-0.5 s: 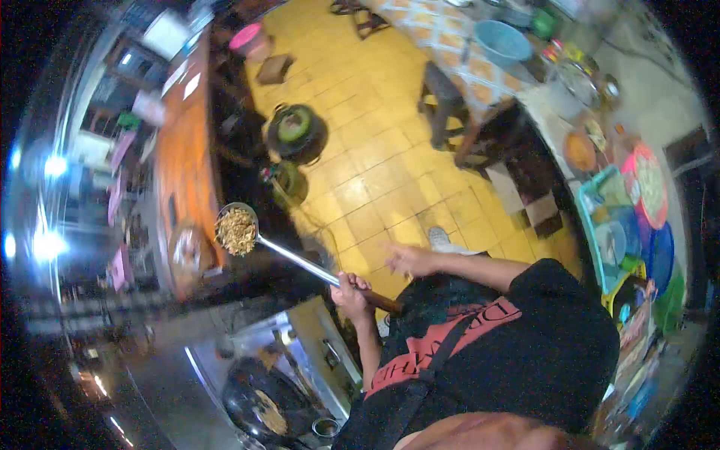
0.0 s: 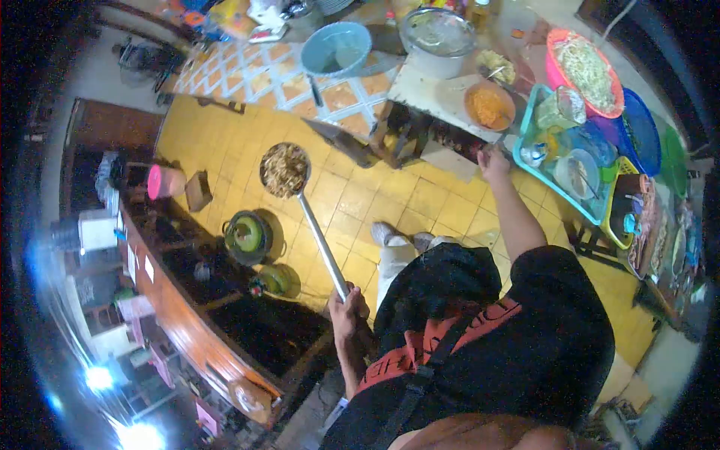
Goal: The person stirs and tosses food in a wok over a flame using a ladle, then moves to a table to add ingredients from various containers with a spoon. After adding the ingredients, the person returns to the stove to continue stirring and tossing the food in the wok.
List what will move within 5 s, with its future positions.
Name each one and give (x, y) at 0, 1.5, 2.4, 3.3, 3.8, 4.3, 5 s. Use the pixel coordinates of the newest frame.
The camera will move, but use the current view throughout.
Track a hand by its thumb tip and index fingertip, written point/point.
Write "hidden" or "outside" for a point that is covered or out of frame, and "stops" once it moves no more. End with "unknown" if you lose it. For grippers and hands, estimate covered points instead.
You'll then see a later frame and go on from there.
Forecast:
long-handled metal ladle: (311, 218) (491, 175) (484, 184) (459, 130) (410, 99) (328, 179) (317, 432)
small metal spoon: hidden (556, 203) (575, 217) (502, 351) (511, 159) hidden hidden
left hand: (356, 284)/(354, 290) (398, 196)/(397, 195) (388, 207)/(390, 201) (375, 180)/(372, 175) (349, 162)/(345, 159) (334, 255)/(336, 251) (325, 420)/(329, 417)
right hand: (494, 145)/(489, 147) (562, 221)/(563, 218) (598, 259)/(594, 248) (635, 371)/(630, 348) (537, 174)/(528, 175) (500, 140)/(501, 136) (364, 216)/(369, 215)

